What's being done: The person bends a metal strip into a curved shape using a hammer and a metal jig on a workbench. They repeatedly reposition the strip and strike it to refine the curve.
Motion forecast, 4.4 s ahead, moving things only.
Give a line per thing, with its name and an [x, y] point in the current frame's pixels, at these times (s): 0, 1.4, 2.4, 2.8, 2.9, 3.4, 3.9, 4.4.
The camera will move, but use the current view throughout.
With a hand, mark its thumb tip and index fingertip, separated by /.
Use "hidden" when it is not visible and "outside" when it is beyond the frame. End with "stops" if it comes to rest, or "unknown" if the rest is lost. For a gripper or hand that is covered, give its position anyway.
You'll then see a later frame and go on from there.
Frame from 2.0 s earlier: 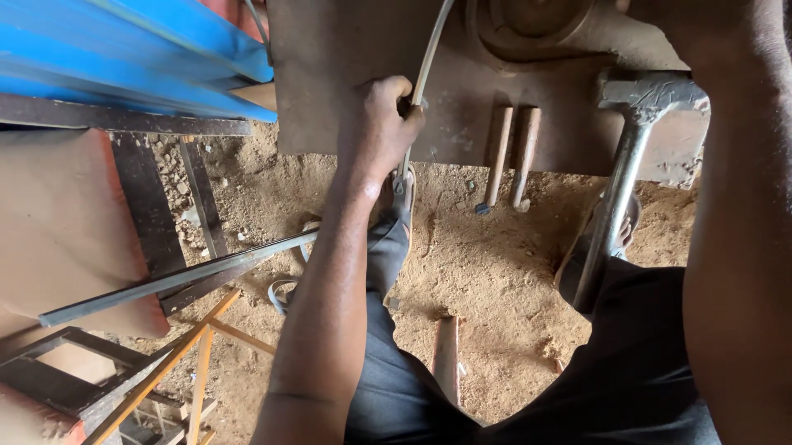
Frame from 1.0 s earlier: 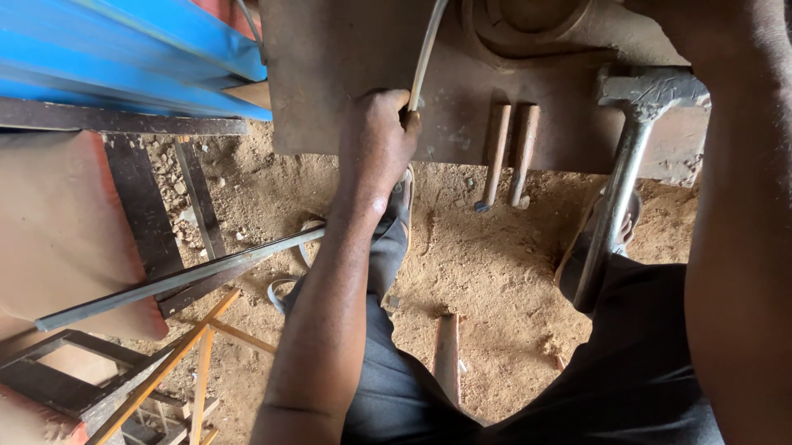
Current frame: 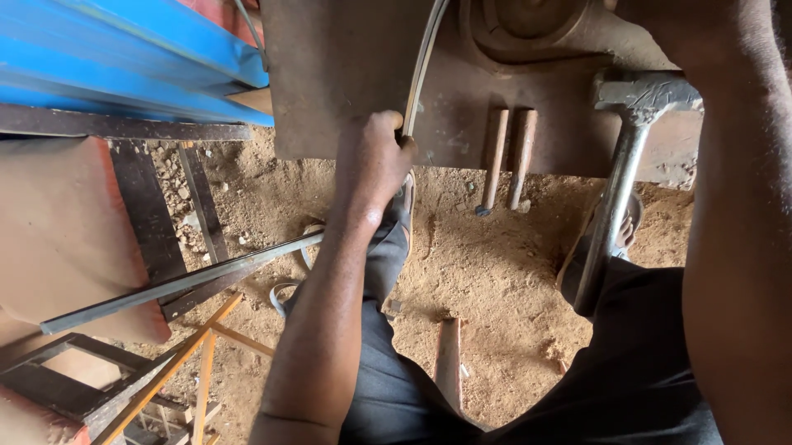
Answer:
curved flat metal strip: [427, 44] outside outside [462, 3] [462, 3] [462, 3] outside outside
left hand: [414, 138]/[409, 133] [422, 123]/[417, 117] [416, 110]/[406, 128] [397, 118]/[387, 145] [394, 122]/[387, 143] [384, 85]/[378, 106] [418, 97]/[406, 102] [388, 106]/[384, 96]
right hand: [631, 8]/outside outside outside outside outside outside outside/[776, 23] [574, 205]/[597, 208]

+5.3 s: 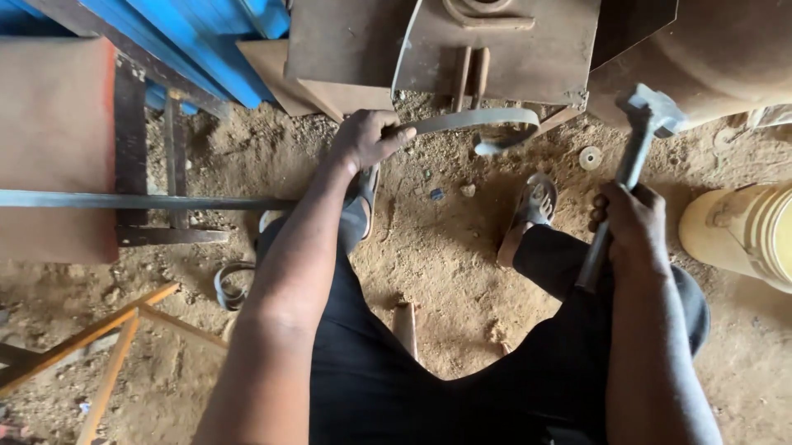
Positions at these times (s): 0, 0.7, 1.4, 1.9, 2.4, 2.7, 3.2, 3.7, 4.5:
curved flat metal strip: [476, 117] [452, 110] [437, 114] [435, 105] [431, 99] [462, 107] [453, 108] [457, 104] [460, 92]
steel hammer with metal handle: [632, 161] [518, 135] [546, 108] [517, 112] [528, 91] [531, 96] [530, 95] [535, 99] [515, 108]
left hand: [415, 133]/[393, 141] [424, 111]/[398, 113] [391, 120]/[375, 129] [370, 117]/[360, 119] [374, 125]/[365, 115] [433, 139]/[426, 128] [432, 110]/[433, 105] [427, 121]/[426, 131] [442, 106]/[432, 107]
right hand: [604, 186]/[603, 191] [524, 190]/[540, 148] [543, 169]/[563, 123] [520, 170]/[537, 131] [523, 156]/[544, 115] [526, 157]/[551, 113] [528, 156]/[552, 113] [531, 156]/[554, 118] [517, 162]/[534, 125]

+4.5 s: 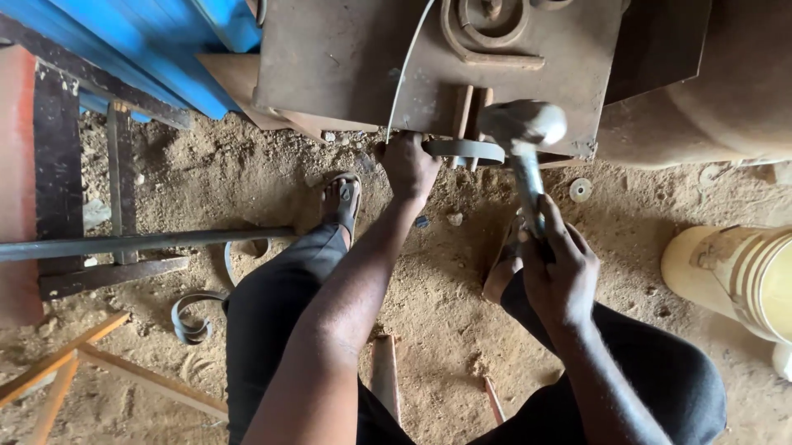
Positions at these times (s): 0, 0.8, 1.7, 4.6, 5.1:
curved flat metal strip: [464, 148] [469, 164] outside [435, 5] [435, 6]
steel hammer with metal handle: [527, 176] [560, 151] [572, 144] stops
left hand: [436, 141]/[425, 141] [433, 164]/[427, 172] [428, 102]/[426, 82] [427, 62]/[420, 47] [423, 54]/[418, 47]
right hand: [524, 232]/[547, 195] [549, 180]/[565, 146] [623, 36]/outside unknown

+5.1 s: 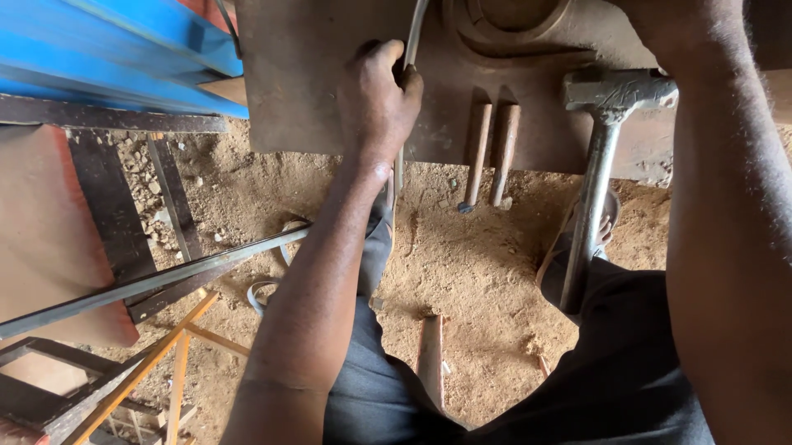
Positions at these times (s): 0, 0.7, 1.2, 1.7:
curved flat metal strip: [418, 20] outside outside [368, 220]
left hand: [415, 71]/[406, 68] [416, 72]/[409, 66] [408, 58]/[402, 54] [440, 359]/[428, 323]

